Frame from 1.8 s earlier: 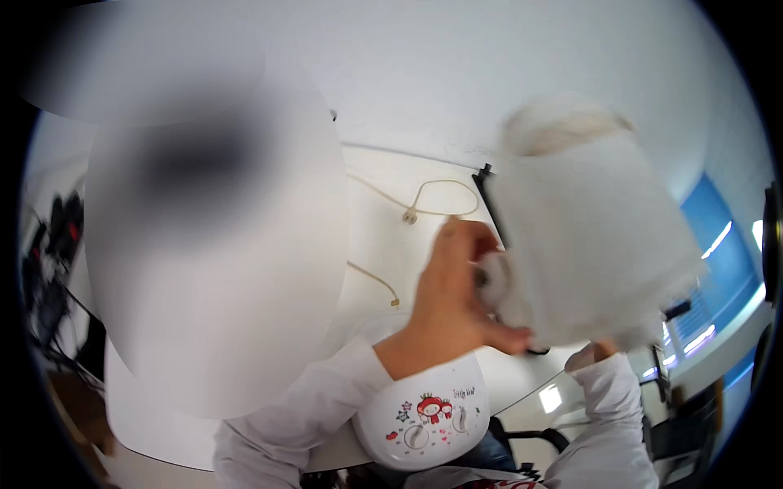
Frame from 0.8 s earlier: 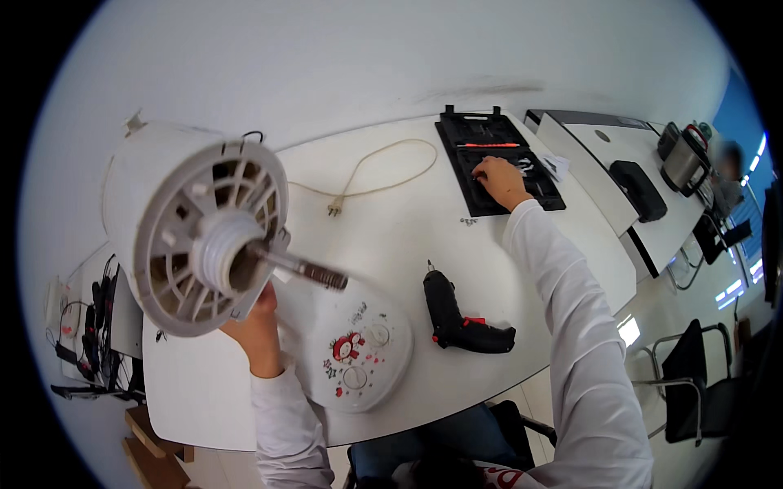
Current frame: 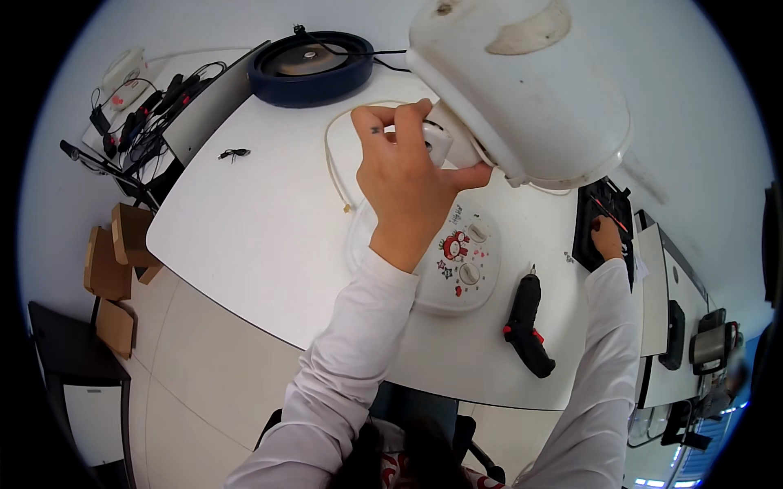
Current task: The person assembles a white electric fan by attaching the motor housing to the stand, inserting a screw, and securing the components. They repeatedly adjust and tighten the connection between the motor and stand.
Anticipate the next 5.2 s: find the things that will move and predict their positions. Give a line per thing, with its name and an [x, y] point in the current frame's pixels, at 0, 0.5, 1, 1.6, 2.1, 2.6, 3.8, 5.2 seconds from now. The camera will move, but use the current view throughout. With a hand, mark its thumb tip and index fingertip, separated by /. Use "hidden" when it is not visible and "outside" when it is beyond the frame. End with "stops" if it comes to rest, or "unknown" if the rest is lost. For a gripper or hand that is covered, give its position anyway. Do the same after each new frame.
white electric fan (motor housing on stand): [489, 134] [439, 107] [432, 102] [426, 98] [430, 107] [418, 93] [412, 88] [406, 91]
left hand: [481, 172]/[427, 111] [448, 150]/[402, 110] [462, 143]/[417, 94] [461, 140]/[417, 88] [462, 150]/[405, 96] [456, 126]/[418, 79] [462, 118]/[410, 79] [449, 122]/[408, 91]

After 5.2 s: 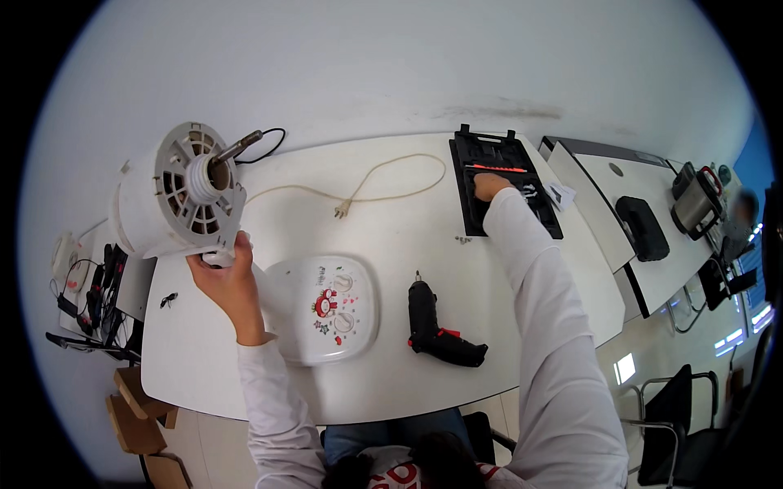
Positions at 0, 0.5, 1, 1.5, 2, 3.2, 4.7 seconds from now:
white electric fan (motor housing on stand): [202, 232] [200, 231] [207, 226] [215, 218] [232, 207] [232, 220] [212, 221]
small metal nut: hidden [462, 189] [425, 197] [364, 212] [266, 239] [221, 267] [231, 254]
left hand: [238, 233]/[208, 227] [242, 232]/[206, 223] [248, 226]/[210, 219] [260, 227]/[212, 218] [267, 227]/[219, 212] [225, 282]/[227, 269] [224, 262]/[216, 229]
right hand: [479, 191]/[478, 190] [464, 185]/[463, 187] [424, 251]/[424, 245] [417, 247]/[418, 241] [269, 247]/[268, 235] [259, 257]/[256, 245] [244, 245]/[236, 230]

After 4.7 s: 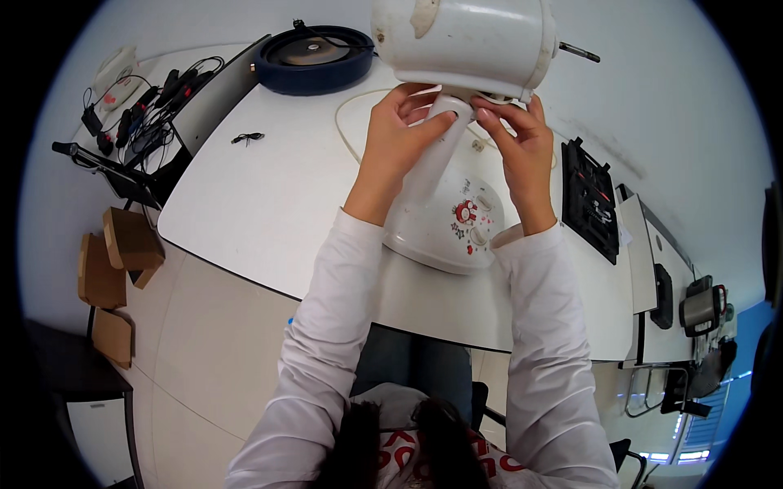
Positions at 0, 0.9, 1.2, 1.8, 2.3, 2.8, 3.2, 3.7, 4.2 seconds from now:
left hand: [456, 116]/[440, 85] [449, 120]/[430, 98] [451, 121]/[431, 98] [456, 114]/[436, 90] stops

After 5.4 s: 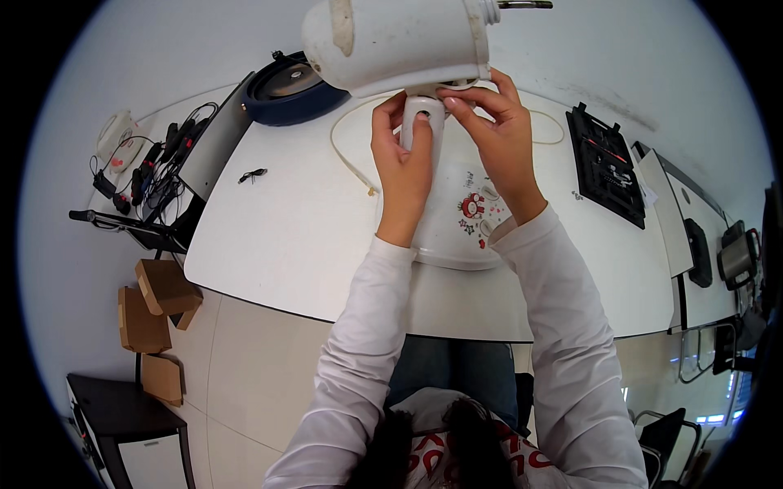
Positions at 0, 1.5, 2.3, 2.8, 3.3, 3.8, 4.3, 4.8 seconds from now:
white electric fan (motor housing on stand): [416, 73] [416, 73] [403, 63] [394, 68] [415, 67] [435, 70] [426, 69] [434, 65]
bolt with white wing knob: hidden hidden hidden [425, 100] [430, 92] [432, 92] [414, 89] [420, 85]
left hand: [424, 115]/[407, 95] [413, 107]/[398, 59] [371, 83]/[400, 67] [367, 80]/[410, 66] [394, 78]/[428, 74] [429, 100]/[441, 98] [418, 99]/[428, 96] [415, 93]/[432, 96]
right hand: [453, 103]/[446, 91] [458, 117]/[456, 109] [479, 115]/[463, 115] [439, 97]/[414, 86] [446, 88]/[418, 85] [443, 90]/[420, 95] [429, 81]/[402, 93] [435, 79]/[409, 80]

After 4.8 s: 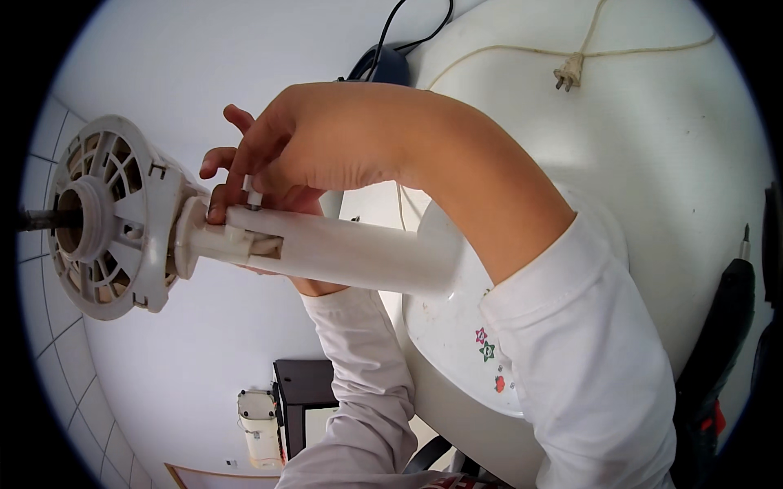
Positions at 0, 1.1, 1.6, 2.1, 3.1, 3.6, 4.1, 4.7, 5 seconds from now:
white electric fan (motor housing on stand): [177, 232] [176, 238] [180, 245] [178, 238] [176, 245] [180, 228] [212, 210] [238, 96] [198, 112]
bolt with white wing knob: [253, 188] [256, 188] [258, 203] [256, 201] [250, 202] [259, 182] hidden hidden hidden
right hand: [244, 176]/[255, 181] [267, 202]/[264, 190] [228, 186]/[272, 185] [218, 195]/[257, 194] [244, 210]/[260, 199] [253, 172]/[254, 172] [266, 194]/[300, 180] [320, 66]/[348, 66] [296, 76]/[322, 71]

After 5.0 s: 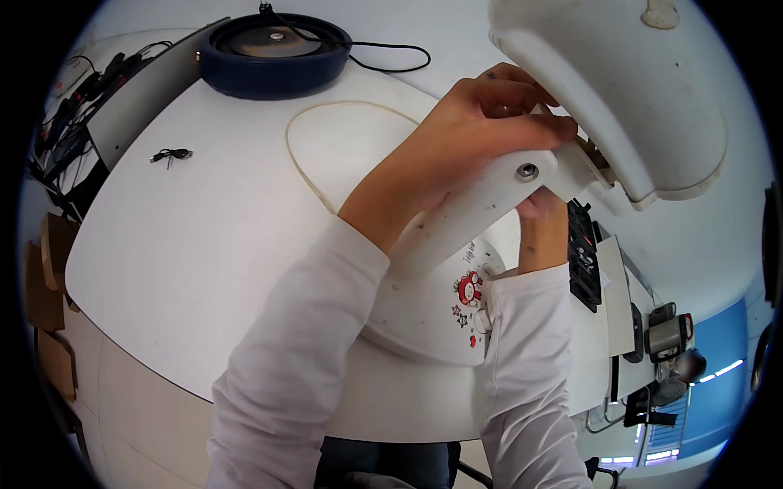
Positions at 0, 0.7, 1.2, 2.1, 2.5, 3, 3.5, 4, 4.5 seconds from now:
white electric fan (motor housing on stand): [587, 122] [598, 124] [593, 127] [591, 164] [587, 164] [559, 106] [550, 102] [534, 95] [521, 89]
small metal nut: [527, 171] [527, 171] [527, 171] [527, 171] [527, 171] [509, 167] [512, 167] [501, 163] [491, 161]
left hand: [557, 136]/[567, 121] [562, 138]/[562, 134] [555, 137]/[557, 117] [563, 140]/[571, 136] [557, 137]/[566, 132] [507, 176]/[507, 131] [502, 170]/[511, 119] [490, 161]/[494, 101] [474, 160]/[482, 104]
right hand: [551, 139]/[511, 110] [547, 135]/[511, 111] [545, 153]/[510, 132] [554, 143]/[537, 98] [608, 230]/[588, 160] [643, 134]/[587, 93] [655, 152]/[572, 95] [633, 128]/[556, 76] [633, 129]/[560, 75]

